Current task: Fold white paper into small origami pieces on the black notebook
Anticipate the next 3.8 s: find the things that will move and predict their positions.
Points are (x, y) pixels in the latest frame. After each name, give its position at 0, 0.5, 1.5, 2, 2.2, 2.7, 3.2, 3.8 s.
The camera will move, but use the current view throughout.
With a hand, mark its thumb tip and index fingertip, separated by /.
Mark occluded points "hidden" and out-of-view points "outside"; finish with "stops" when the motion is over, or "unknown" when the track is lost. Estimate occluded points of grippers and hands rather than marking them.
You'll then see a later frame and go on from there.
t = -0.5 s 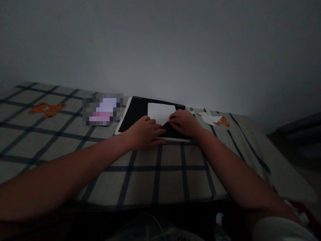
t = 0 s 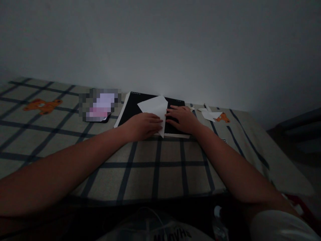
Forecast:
left hand: (157, 130)/(162, 128) (158, 130)/(161, 123) (159, 142)/(166, 128) (162, 138)/(163, 134) (161, 135)/(161, 130) stops
right hand: (167, 121)/(165, 116) (167, 124)/(163, 117) (168, 129)/(163, 119) (167, 126)/(164, 124) (166, 127)/(164, 125) (167, 122)/(163, 117) (169, 118)/(167, 111) (171, 116)/(168, 112)

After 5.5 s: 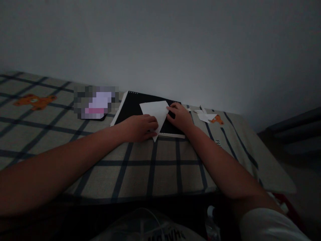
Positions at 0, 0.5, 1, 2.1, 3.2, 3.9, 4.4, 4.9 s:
white folded paper sheet: (157, 112) (156, 112) (160, 116) (169, 95) (157, 118) (157, 117) (160, 118) (160, 122)
right hand: (168, 115)/(166, 108) (168, 115)/(165, 109) (169, 116)/(168, 106) (182, 106)/(179, 104) (167, 123)/(166, 126) (165, 116)/(164, 117) (166, 118)/(164, 118) (165, 122)/(161, 115)

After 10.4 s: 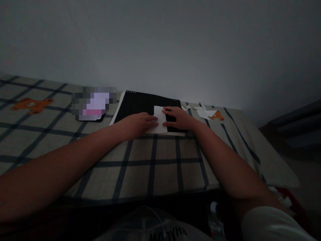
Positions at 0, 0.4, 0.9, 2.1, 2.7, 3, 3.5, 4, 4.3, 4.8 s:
right hand: (163, 125)/(160, 112) (165, 119)/(160, 113) (164, 131)/(161, 111) (164, 127)/(161, 112) (165, 117)/(161, 113) (165, 116)/(162, 114) (165, 115)/(164, 117) (165, 112)/(163, 110) (166, 112)/(164, 108) (166, 122)/(161, 113)

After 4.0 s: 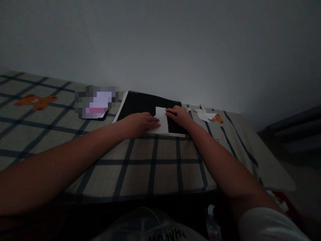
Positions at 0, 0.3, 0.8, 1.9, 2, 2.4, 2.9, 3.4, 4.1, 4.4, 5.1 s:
right hand: (166, 113)/(165, 111) (167, 113)/(165, 109) (167, 123)/(162, 114) (168, 114)/(165, 116) (168, 113)/(166, 115) (167, 110)/(166, 112) (168, 115)/(169, 118) (170, 124)/(170, 128) (172, 134)/(173, 139) (172, 134)/(173, 139) (169, 119)/(170, 123)

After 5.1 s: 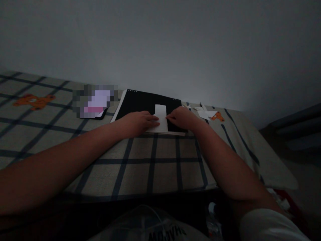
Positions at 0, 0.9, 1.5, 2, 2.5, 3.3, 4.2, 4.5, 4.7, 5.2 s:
white folded paper sheet: (161, 120) (161, 120) (159, 122) (160, 126) (160, 126) (158, 123) (155, 136) (154, 135) (155, 135) (153, 132)
right hand: (168, 118)/(170, 122) (167, 108)/(165, 108) (162, 118)/(159, 114) (166, 115)/(155, 109) (167, 116)/(155, 111) (168, 110)/(164, 110) (163, 115)/(160, 116) (166, 117)/(160, 117) (166, 118)/(160, 118) (164, 116)/(158, 114)

